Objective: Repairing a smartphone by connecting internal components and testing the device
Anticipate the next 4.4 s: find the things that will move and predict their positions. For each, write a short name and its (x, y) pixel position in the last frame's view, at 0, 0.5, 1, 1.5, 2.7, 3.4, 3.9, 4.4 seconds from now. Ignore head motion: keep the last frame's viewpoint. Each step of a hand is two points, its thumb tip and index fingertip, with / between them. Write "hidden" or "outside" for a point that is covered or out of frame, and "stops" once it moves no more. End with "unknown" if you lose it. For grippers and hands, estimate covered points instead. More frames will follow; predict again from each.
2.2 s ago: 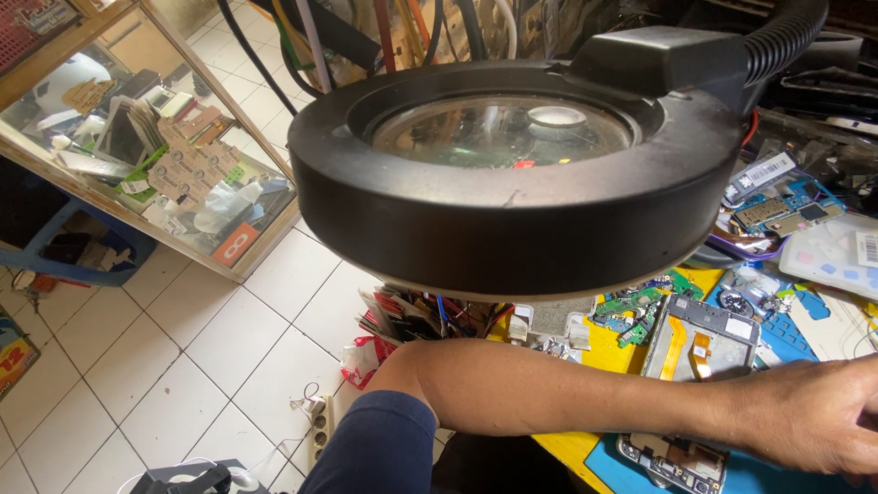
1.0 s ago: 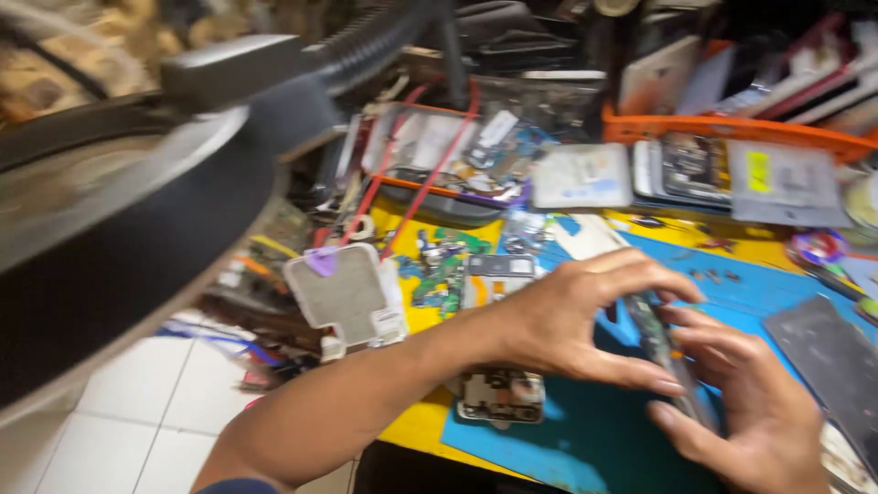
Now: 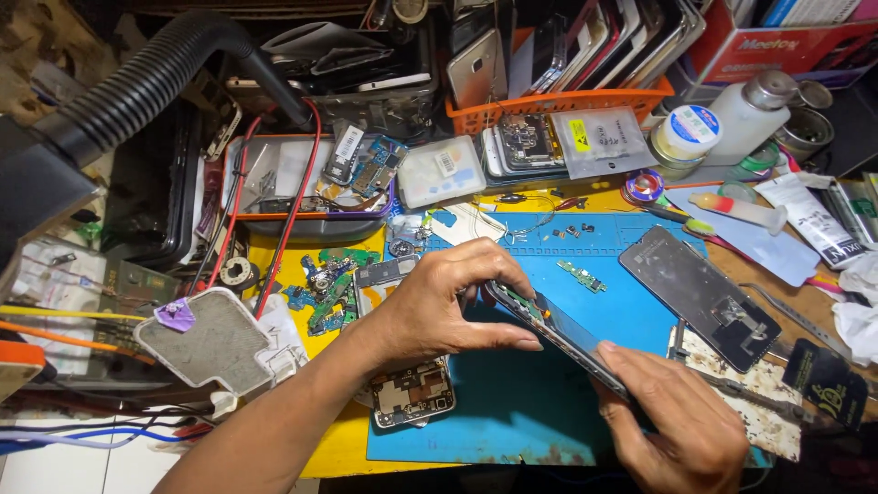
black Infinix smartphone: (560, 336) (564, 361) (574, 351) (569, 336) (572, 334) (577, 323) (583, 326) (597, 334)
left hand: (532, 349)/(531, 302) (526, 349)/(532, 333) (526, 348)/(557, 314) (536, 335)/(553, 296) (537, 328)/(548, 307) (540, 315)/(558, 295) (539, 319)/(564, 286) (540, 319)/(565, 284)
right hand: (609, 381)/(602, 352) (625, 391)/(614, 366) (617, 374)/(614, 352) (617, 367)/(616, 342) (620, 362)/(614, 337) (618, 353)/(617, 334) (623, 366)/(625, 319) (688, 392)/(712, 356)

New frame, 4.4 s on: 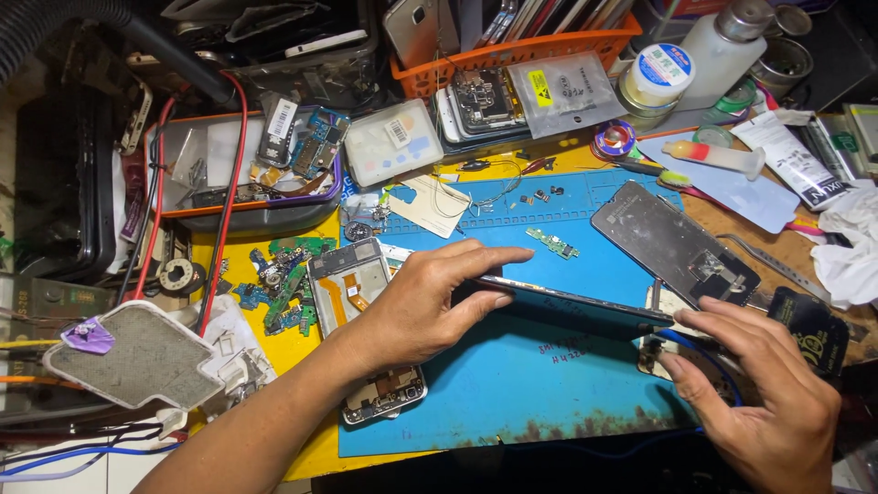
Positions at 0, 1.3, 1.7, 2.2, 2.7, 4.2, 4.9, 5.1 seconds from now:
black Infinix smartphone: (565, 306) (566, 306) (568, 310) (552, 340) (556, 336) (529, 256) (463, 178) (443, 154)
blue charging cable: (720, 370) (720, 370) (720, 370) hidden hidden hidden (547, 375) (529, 358)
left hand: (505, 294)/(529, 254) (507, 297)/(533, 260) (505, 302)/(532, 263) (475, 338)/(538, 300) (476, 334)/(530, 318) (477, 274)/(487, 194) (433, 208)/(450, 206) (441, 197)/(454, 200)
right hand: (665, 355)/(688, 316) (731, 353)/(734, 340) (730, 344)/(734, 333) (613, 376)/(593, 323) (606, 372)/(576, 317) (566, 315)/(570, 319) (483, 226)/(468, 208) (465, 198)/(450, 182)

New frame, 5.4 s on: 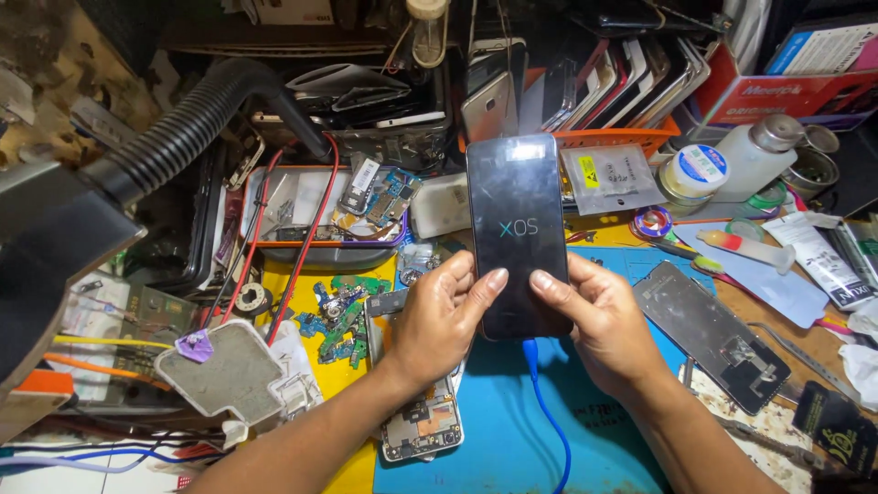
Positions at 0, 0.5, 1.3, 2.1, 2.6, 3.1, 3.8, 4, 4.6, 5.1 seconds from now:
black Infinix smartphone: (519, 236) (526, 244) (529, 256) stops
left hand: (496, 276)/(488, 298) (515, 291)/(513, 276) (519, 296)/(524, 275) (521, 301)/(522, 280) stops
right hand: (532, 274)/(518, 260) (537, 292)/(518, 278) (541, 288)/(523, 290) (545, 293)/(525, 274) stops

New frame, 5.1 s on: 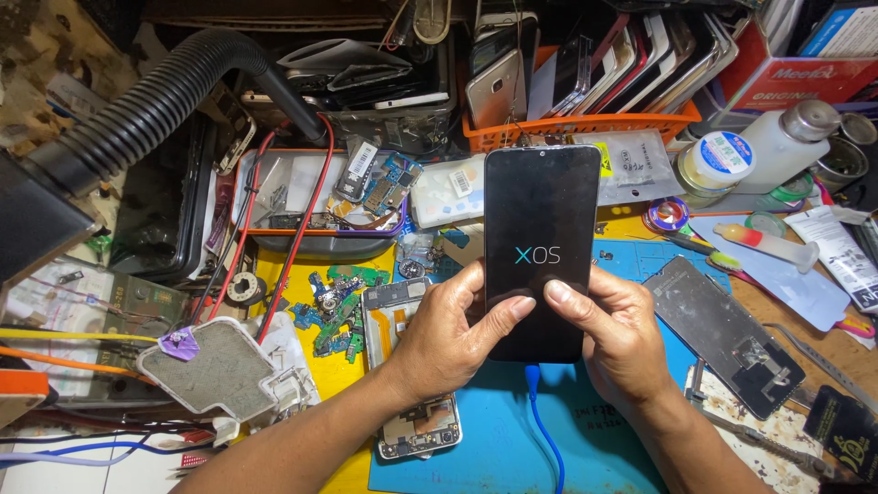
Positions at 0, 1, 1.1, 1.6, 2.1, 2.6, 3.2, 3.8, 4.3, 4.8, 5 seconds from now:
black Infinix smartphone: (538, 255) (533, 257) (535, 259) (531, 261) (532, 262) (531, 266) (536, 264) (497, 296) (503, 321) (519, 309) (520, 304)
blue charging cable: (542, 431) (546, 431) (545, 430) (541, 423) (543, 424) (542, 427) (540, 426) (466, 452) (458, 452) (473, 446) (473, 447)
left hand: (527, 305)/(529, 275) (527, 305)/(529, 281) (528, 305)/(532, 280) (525, 310)/(523, 304) (526, 308)/(522, 311) (528, 308)/(511, 322) (530, 308)/(518, 320) (494, 297)/(513, 247) (501, 301)/(543, 321) (544, 334)/(540, 244) (556, 330)/(529, 237)
right hand: (553, 293)/(531, 268) (552, 291)/(532, 280) (552, 291)/(530, 278) (553, 291)/(533, 292) (552, 292)/(530, 288) (551, 297)/(528, 289) (554, 299)/(536, 288) (528, 336)/(518, 289) (534, 316)/(544, 261) (568, 322)/(557, 278) (576, 314)/(557, 272)

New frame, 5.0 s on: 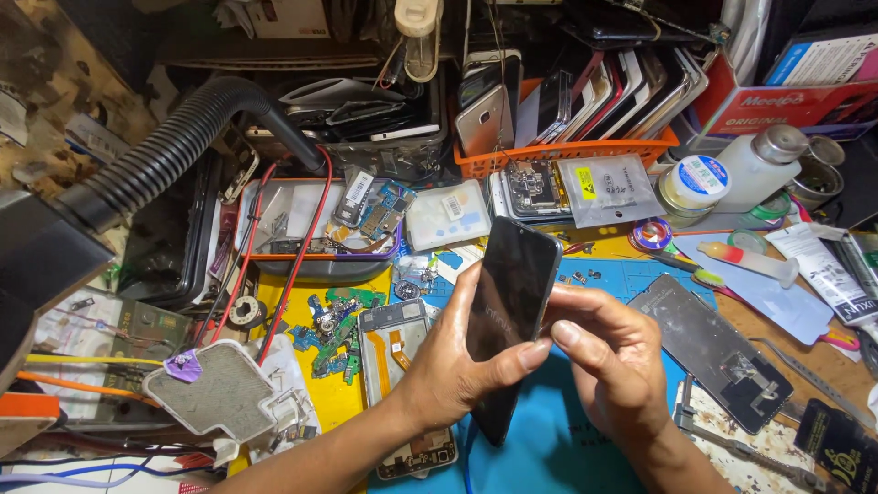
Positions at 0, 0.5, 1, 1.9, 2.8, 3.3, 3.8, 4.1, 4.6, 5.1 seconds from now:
black Infinix smartphone: (509, 324) (516, 324) (504, 332) (519, 348) (528, 328) stops
left hand: (540, 348)/(517, 259) (555, 373)/(500, 246) (517, 342)/(542, 279) (532, 365)/(552, 290) (551, 389)/(511, 268) stops
right hand: (563, 332)/(545, 292) (567, 336)/(548, 309) (566, 321)/(558, 270) (566, 315)/(584, 254) (584, 309)/(570, 262) stops

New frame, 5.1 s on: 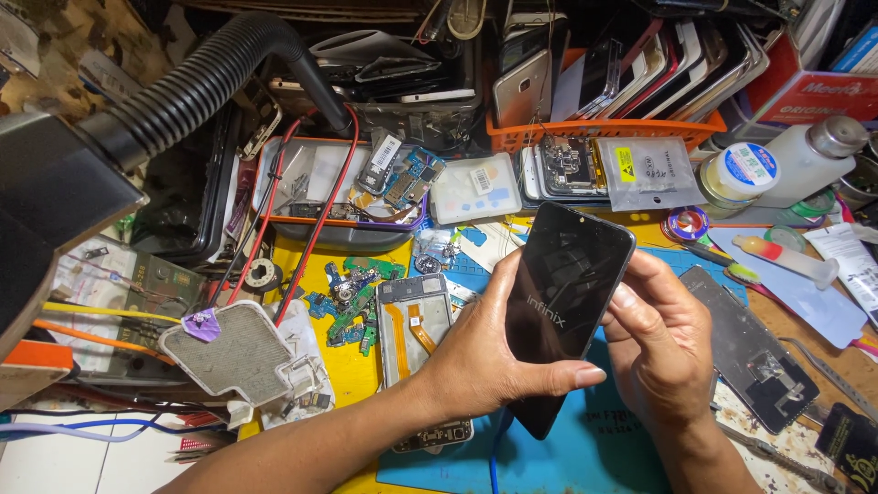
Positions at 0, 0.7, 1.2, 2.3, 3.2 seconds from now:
left hand: (593, 373)/(551, 252) (594, 373)/(547, 250) (593, 373)/(548, 251) (594, 373)/(551, 252) (568, 361)/(582, 273)

